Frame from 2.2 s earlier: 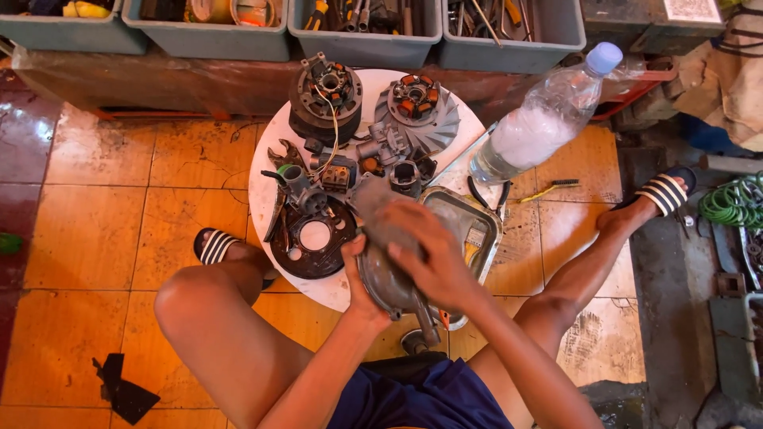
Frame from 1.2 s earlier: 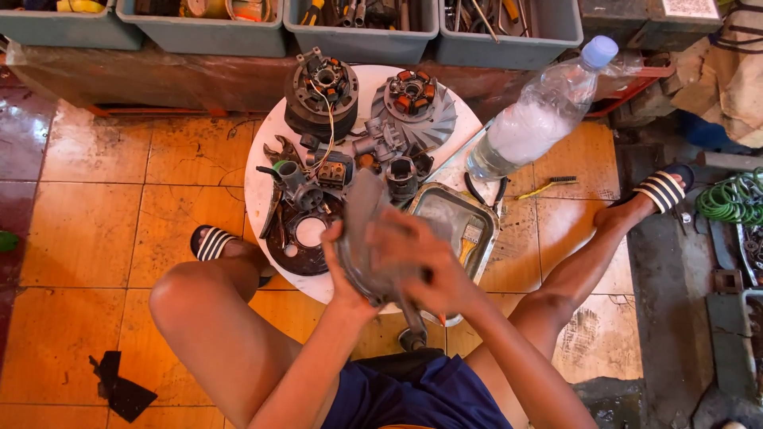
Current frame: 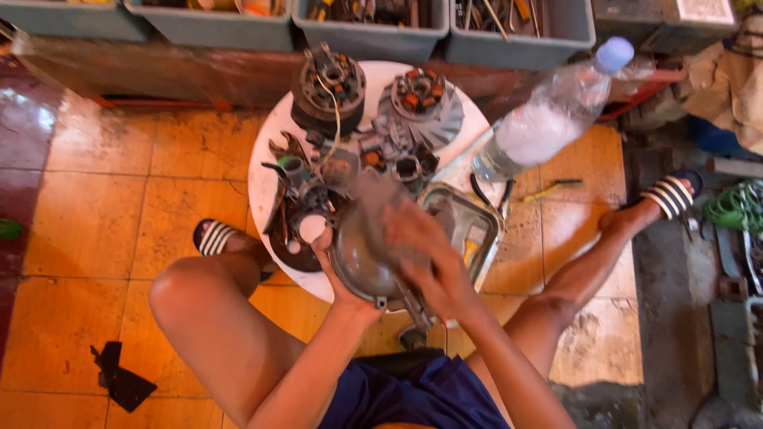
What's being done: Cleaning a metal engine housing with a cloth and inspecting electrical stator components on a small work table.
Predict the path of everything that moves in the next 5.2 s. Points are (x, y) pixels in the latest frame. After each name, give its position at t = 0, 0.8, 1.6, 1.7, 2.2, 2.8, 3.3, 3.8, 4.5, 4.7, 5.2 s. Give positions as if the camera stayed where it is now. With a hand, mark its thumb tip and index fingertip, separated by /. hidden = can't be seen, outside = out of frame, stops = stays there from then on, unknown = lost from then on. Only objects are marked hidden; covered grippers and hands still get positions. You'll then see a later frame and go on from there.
domed gray metal engine housing: (367, 256) (346, 254) (385, 273) (384, 271) (373, 263) (380, 277) (398, 299) (400, 286) (399, 277) (399, 273) (406, 269)
gray cleaning cloth: (391, 217) (382, 232) (384, 214) (389, 220) (398, 211) (422, 227) (397, 245) (395, 237) (404, 227) (402, 224) (408, 211)
left hand: (343, 231)/(384, 224) (335, 230)/(362, 224) (340, 234)/(367, 228) (342, 235)/(368, 229) (347, 243)/(372, 237) (345, 249)/(369, 242) (350, 246)/(374, 239) (355, 244)/(378, 237) (378, 240)/(406, 230) (378, 241)/(405, 230) (404, 244)/(384, 217)
right hand: (403, 260)/(385, 233) (431, 300)/(392, 285) (393, 245)/(371, 223) (386, 257)/(366, 237) (415, 245)/(393, 217) (455, 291)/(426, 259) (398, 309)/(382, 296) (406, 267)/(387, 250) (404, 232)/(389, 221) (404, 230)/(396, 212) (422, 229)/(415, 209)

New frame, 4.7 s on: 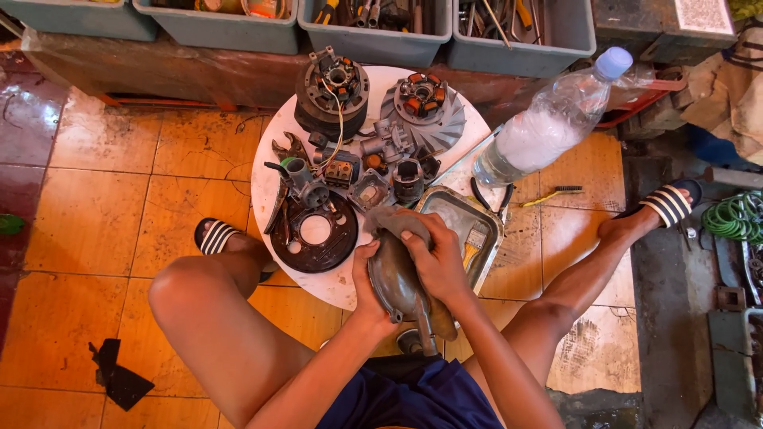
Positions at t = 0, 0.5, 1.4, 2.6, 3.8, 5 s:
domed gray metal engine housing: (398, 275) (406, 271) (380, 276) (391, 231) (377, 224) (368, 234)
gray cleaning cloth: (403, 226) (409, 213) (419, 243) (440, 244) (380, 223) (384, 219)
left hand: (379, 243)/(405, 233) (404, 246)/(385, 219) (345, 230)/(388, 233) (345, 234)/(365, 243) (320, 221)/(348, 236) (338, 235)/(355, 245)
right hand: (405, 232)/(397, 214) (423, 231)/(416, 212) (390, 241)/(383, 215) (441, 198)/(457, 205) (371, 315)/(347, 260) (368, 303)/(333, 243)

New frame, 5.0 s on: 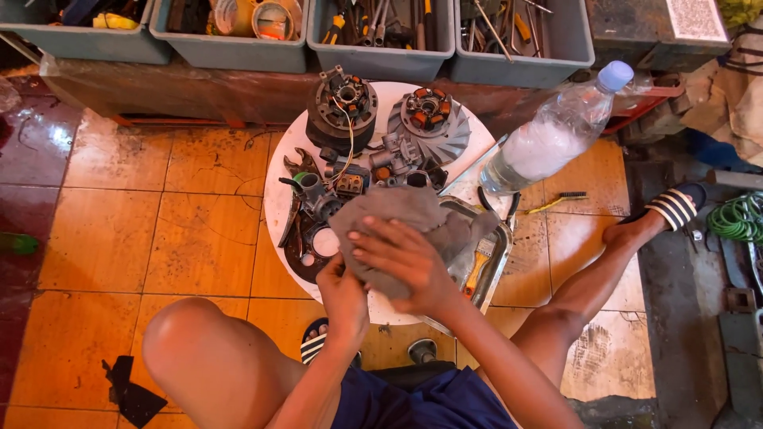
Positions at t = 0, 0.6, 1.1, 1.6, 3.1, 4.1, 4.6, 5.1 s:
domed gray metal engine housing: (381, 244) (381, 239) (368, 222) (313, 204) (401, 188) (337, 148) (327, 173) (359, 189)
gray cleaning cloth: (399, 229) (393, 222) (416, 224) (388, 251) (321, 236) (351, 260) (385, 198) (378, 154)
left hand: (353, 246)/(370, 255) (347, 251)/(364, 248) (321, 241)/(349, 246) (267, 236)/(298, 230) (357, 200)/(371, 202) (284, 171)/(313, 174) (274, 202)/(303, 197) (328, 202)/(349, 204)
right hand: (390, 310)/(352, 253) (373, 265)/(382, 221) (426, 234)/(419, 231) (440, 250)/(430, 223) (443, 197)/(430, 206) (356, 266)/(348, 219) (408, 190)/(415, 177) (394, 230)/(379, 188)

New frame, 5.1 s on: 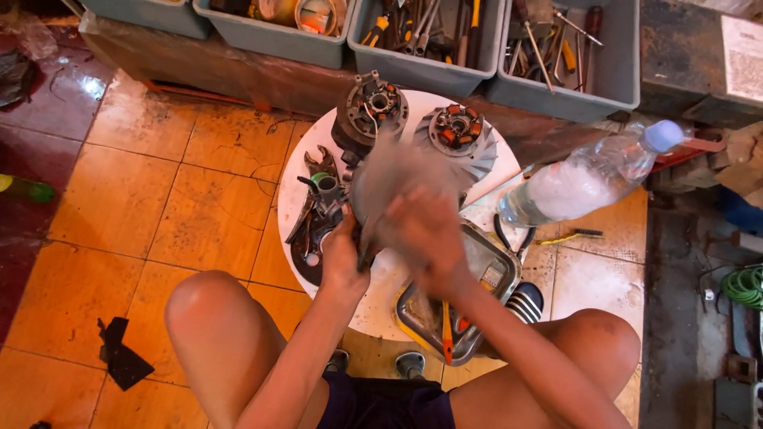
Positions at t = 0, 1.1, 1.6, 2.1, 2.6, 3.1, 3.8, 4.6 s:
domed gray metal engine housing: (376, 203) (402, 214) (420, 209) (370, 183) (353, 175) (404, 173) (443, 134) (444, 144)
gray cleaning cloth: (403, 185) (408, 195) (457, 211) (406, 231) (381, 256) (368, 248) stops
left hand: (343, 212)/(364, 217) (383, 218)/(399, 228) (379, 209)/(396, 218) (324, 198)/(347, 202) (300, 200)/(323, 198) (357, 182)/(372, 187) (402, 130)/(424, 162) (432, 157)/(420, 166)
right hand: (406, 259)/(397, 213) (407, 246)/(401, 212) (476, 203)/(465, 205) (422, 253)/(409, 245) (376, 249)/(380, 225) (456, 191)/(442, 186) (481, 145)/(468, 152) (473, 154)/(475, 158)

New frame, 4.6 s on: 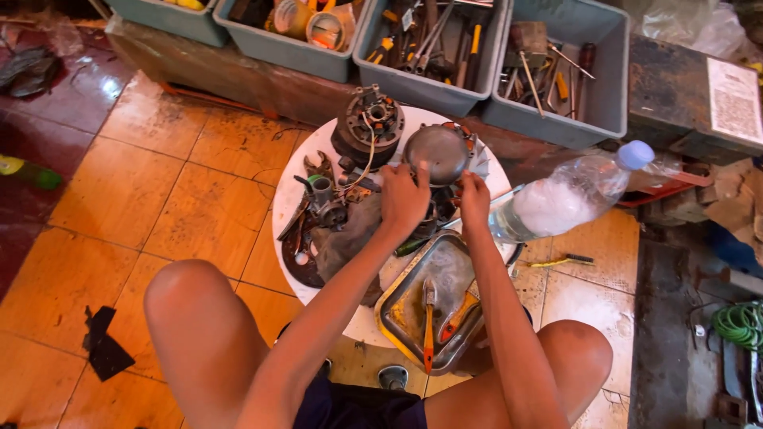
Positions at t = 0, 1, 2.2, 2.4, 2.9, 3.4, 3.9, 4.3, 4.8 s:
left hand: (422, 164)/(412, 173) (364, 178)/(344, 156) (368, 128)/(351, 121) (383, 117)/(360, 104) (437, 191)/(429, 145) (413, 172)/(413, 139) (443, 163)/(440, 118) (441, 160)/(446, 129) (456, 140)/(447, 134)
right hand: (465, 169)/(467, 173) (416, 183)/(422, 162) (373, 148)/(379, 121) (412, 142)/(428, 127) (456, 158)/(453, 167) (451, 151)/(442, 157) (450, 165)/(477, 140) (439, 168)/(465, 126) (438, 163)/(462, 133)

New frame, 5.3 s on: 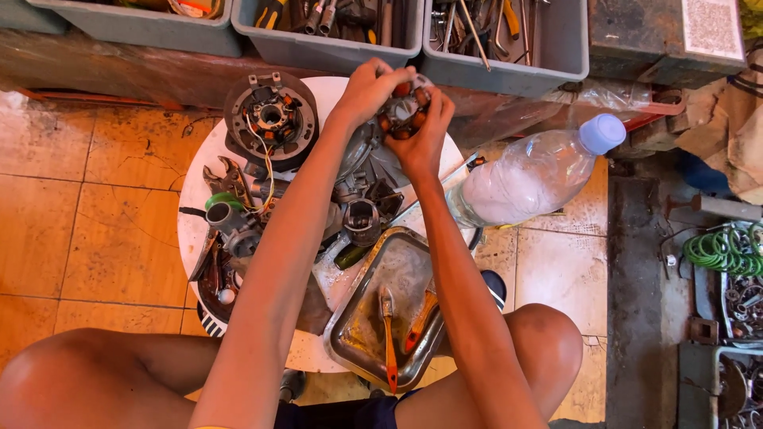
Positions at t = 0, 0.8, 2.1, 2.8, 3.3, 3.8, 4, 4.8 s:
stator plate with orange coils: (404, 107) (373, 204) (384, 321) (382, 321) (358, 298) (355, 297) (358, 299) (379, 322)
narrow orange-handled brush: (389, 336) (389, 336) (389, 336) (389, 336) (392, 352) (401, 341) (430, 327) (420, 313)
left hand: (413, 68)/(393, 82) (343, 226)/(355, 168) (380, 350)/(369, 289) (378, 299)/(368, 289) (347, 282)/(342, 273) (342, 279)/(337, 271) (347, 282)/(342, 274) (385, 329)/(350, 303)
right hand: (386, 132)/(429, 88) (354, 240)/(410, 145) (379, 349)/(394, 286) (367, 361)/(392, 280) (400, 348)/(389, 351) (403, 349)/(393, 340) (414, 326)/(405, 317) (401, 312)/(414, 311)

